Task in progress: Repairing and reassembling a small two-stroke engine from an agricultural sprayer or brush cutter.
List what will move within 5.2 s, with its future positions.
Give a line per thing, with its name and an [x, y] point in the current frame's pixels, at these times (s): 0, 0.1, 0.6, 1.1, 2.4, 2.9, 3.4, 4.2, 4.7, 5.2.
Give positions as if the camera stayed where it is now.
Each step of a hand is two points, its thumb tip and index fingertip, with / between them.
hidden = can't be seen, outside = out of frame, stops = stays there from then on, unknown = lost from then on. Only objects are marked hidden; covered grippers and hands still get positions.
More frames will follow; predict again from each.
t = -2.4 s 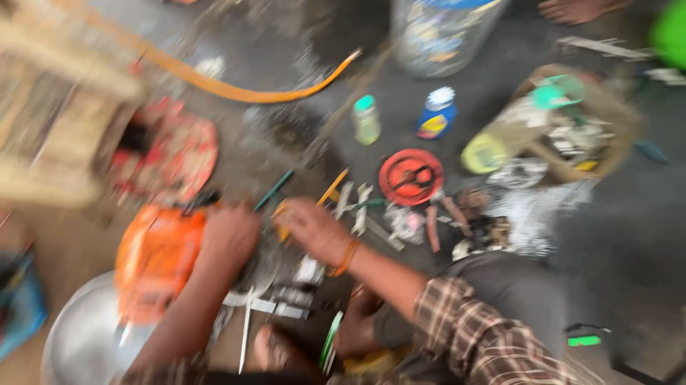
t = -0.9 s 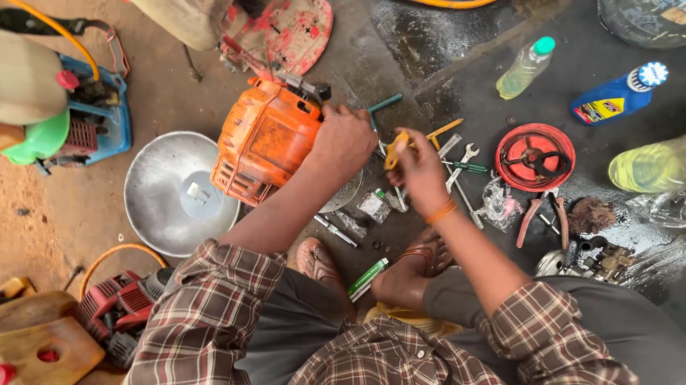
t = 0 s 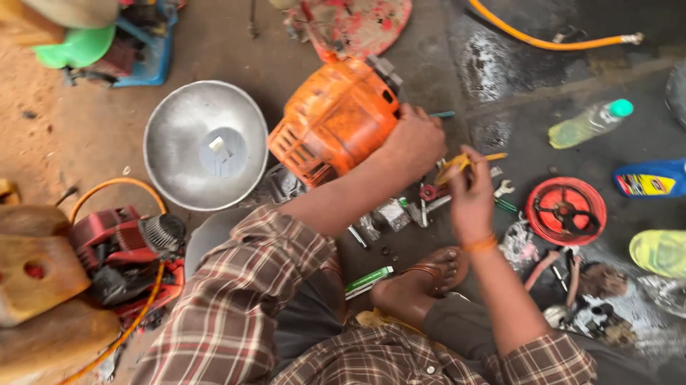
orange two-stroke engine: [338, 120] [333, 120] [332, 123] [332, 121] [386, 132] [414, 117] [428, 96] [423, 93] [414, 88] [411, 87]
yellow-handled hex key: [456, 165] [449, 166] [440, 174] [434, 174] [433, 189] [414, 184] [437, 238] [441, 250] [443, 249] [481, 226]
left hand: [425, 149]/[421, 140] [425, 148]/[421, 142] [425, 150]/[418, 143] [421, 149]/[417, 143] [408, 115]/[384, 60] [418, 132]/[405, 68] [428, 122]/[417, 70] [434, 128]/[417, 87] stops
right hand: [443, 176]/[457, 152] [450, 171]/[460, 151] [442, 178]/[461, 150] [455, 170]/[453, 156] [437, 198]/[462, 164] [438, 198]/[445, 166] [445, 202]/[427, 189] [445, 209]/[418, 206] [436, 220]/[437, 213] [430, 148]/[427, 135]

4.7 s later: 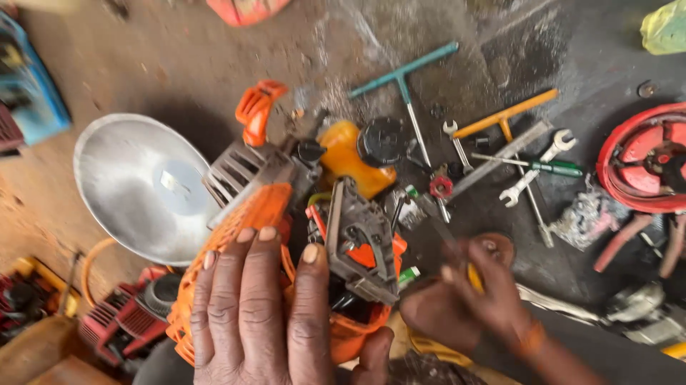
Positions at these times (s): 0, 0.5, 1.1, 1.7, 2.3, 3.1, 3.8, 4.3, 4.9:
orange two-stroke engine: [305, 241] [299, 242] [309, 240] [340, 273] [348, 270] [346, 268] [316, 291] [301, 331] outside
yellow-handled hex key: [472, 273] [532, 238] stops
thin black cable: [397, 214] [388, 223] [405, 228] [404, 250] [419, 263] [426, 313] [390, 281] [404, 267] [375, 270]
left hand: [380, 315]/[304, 252] [374, 321]/[301, 257] [378, 323]/[309, 246] [380, 317]/[315, 253] [412, 327]/[398, 302] [426, 338]/[409, 310] outside/[348, 381] outside/[376, 366] [308, 352]/[311, 348]
right hand: [447, 272]/[448, 250] [399, 225]/[388, 207] [422, 228]/[417, 220] [411, 239]/[406, 229] [412, 261]/[412, 245] [416, 294]/[420, 291] [393, 277]/[390, 271] [416, 254]/[411, 237] [389, 276]/[391, 227]

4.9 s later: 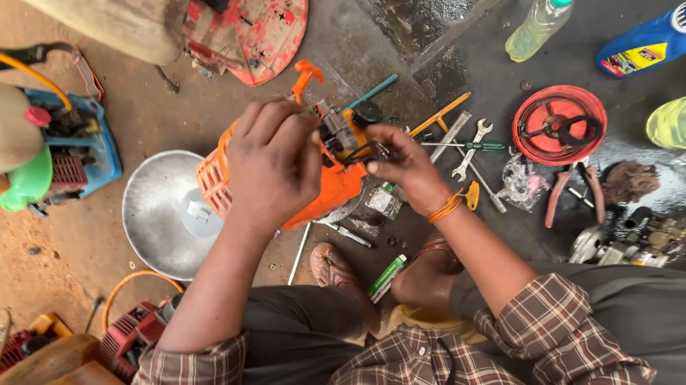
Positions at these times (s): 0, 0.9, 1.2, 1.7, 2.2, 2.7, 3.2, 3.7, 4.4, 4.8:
orange two-stroke engine: [305, 160] [325, 143] [291, 163] [259, 166] [244, 169] [258, 156] [255, 162] [258, 155] [305, 153] [324, 145]
yellow-handled hex key: [472, 195] [472, 195] [472, 195] [472, 195] [472, 195] [472, 195] [472, 195] [472, 195] [448, 163] [430, 139]
left hand: [312, 136]/[314, 124] [328, 197]/[312, 173] [295, 204]/[239, 137] [249, 209]/[194, 141] [240, 219]/[190, 145] [232, 216]/[202, 153] [245, 225]/[200, 179] [277, 197]/[242, 201] [373, 85]/[349, 90] [382, 86]/[359, 89]
right hand: [369, 168]/[370, 135] [349, 197]/[348, 119] [306, 209]/[283, 127] [267, 200]/[236, 131] [273, 212]/[225, 132] [288, 211]/[234, 138] [298, 203]/[230, 137] [418, 130]/[423, 83] [462, 185]/[462, 179] [425, 142]/[413, 122]

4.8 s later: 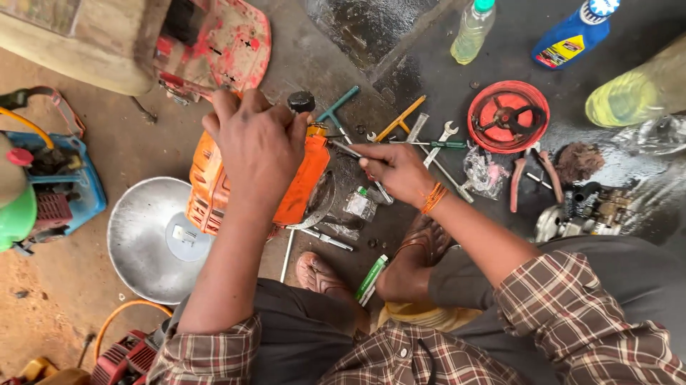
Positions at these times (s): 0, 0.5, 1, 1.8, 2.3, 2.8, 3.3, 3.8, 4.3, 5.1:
orange two-stroke engine: [257, 171] [249, 172] [243, 177] [256, 174] [252, 175] [263, 159] [313, 142] [306, 147] [306, 147] [323, 141]
yellow-handled hex key: [364, 160] [381, 170] [354, 163] [382, 183] [383, 173] [398, 165] [462, 149] [438, 161] [451, 156] [461, 162]
left hand: [305, 117]/[286, 120] [301, 121]/[283, 121] [302, 122]/[281, 122] [359, 174]/[353, 168] [356, 166]/[352, 160] [372, 168]/[368, 166] [421, 169]/[414, 169] [406, 167]/[400, 165] [402, 172]/[398, 172] [425, 166]/[419, 168]
right hand: [363, 163]/[351, 145] [355, 159]/[340, 155] [353, 163]/[343, 154] [394, 186]/[377, 151] [400, 186]/[399, 174] [415, 169]/[418, 150] [466, 163]/[471, 158] [448, 176]/[452, 170] [464, 160]/[466, 161] [475, 162]/[464, 157]

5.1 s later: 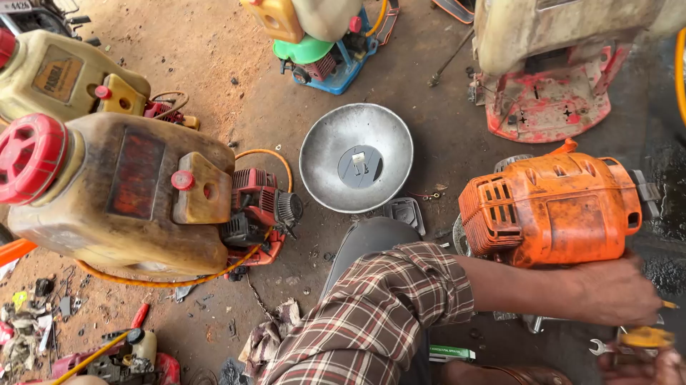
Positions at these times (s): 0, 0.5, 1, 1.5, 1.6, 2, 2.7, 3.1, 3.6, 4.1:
orange two-stroke engine: [552, 209] [554, 207] [526, 181] [524, 184] [518, 186] [525, 189] [535, 188] [602, 239] [577, 222] [609, 235]
yellow-handled hex key: [645, 338] [654, 340] [671, 312] outside outside outside outside outside stops
left hand: [635, 315]/[623, 310] [631, 310]/[623, 305] [625, 284]/[639, 271] [623, 273]/[635, 255] [618, 270]/[617, 250] [619, 274]/[621, 249] [624, 253]/[622, 230] [666, 217]/outside [647, 212]/[632, 146] [656, 253]/[664, 184]
right hand: [662, 351]/[642, 334] [661, 360]/[664, 344] [631, 317]/[652, 303] [642, 320]/[667, 312] [665, 328]/outside [644, 320]/[643, 300] [662, 320]/[681, 311] [614, 297]/[620, 288] [607, 237]/[602, 253] [617, 273]/[628, 260]

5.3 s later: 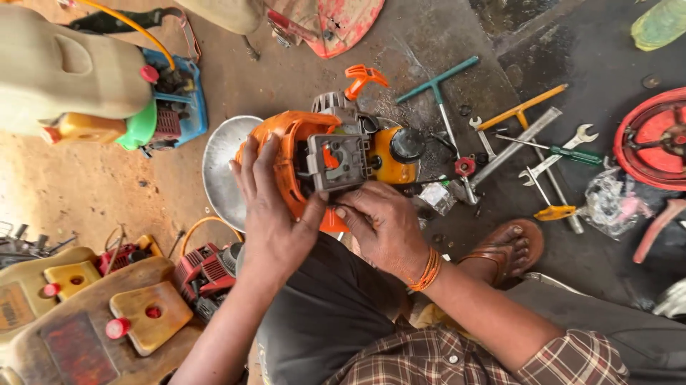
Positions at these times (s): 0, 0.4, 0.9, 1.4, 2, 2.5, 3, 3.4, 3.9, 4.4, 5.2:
orange two-stroke engine: [316, 166] [320, 166] [325, 168] [297, 171] [280, 167] [287, 186] [259, 203] [259, 203] [265, 202] [290, 216] [289, 221]
thin black cable: [334, 203] [318, 213] [322, 215] [305, 182] [281, 136] [295, 139] [302, 152] [304, 157] [291, 167] [265, 186] [287, 177]
left hand: [316, 196]/[269, 136] [297, 208]/[258, 135] [290, 219]/[268, 135] [285, 205]/[252, 137] [278, 191]/[222, 149] [259, 184]/[227, 149] [260, 197]/[233, 161] [265, 187]/[242, 160] [264, 189]/[238, 149] [280, 185]/[280, 158] [289, 173]/[292, 165]
right hand: [340, 208]/[334, 198] [329, 217]/[322, 207] [336, 219]/[333, 214] [272, 186]/[271, 175] [264, 136]/[268, 135] [276, 141]/[283, 141] [296, 156]/[298, 154] [304, 159]/[308, 160] [285, 171]/[289, 167] [269, 189]/[259, 181] [283, 176]/[290, 177]

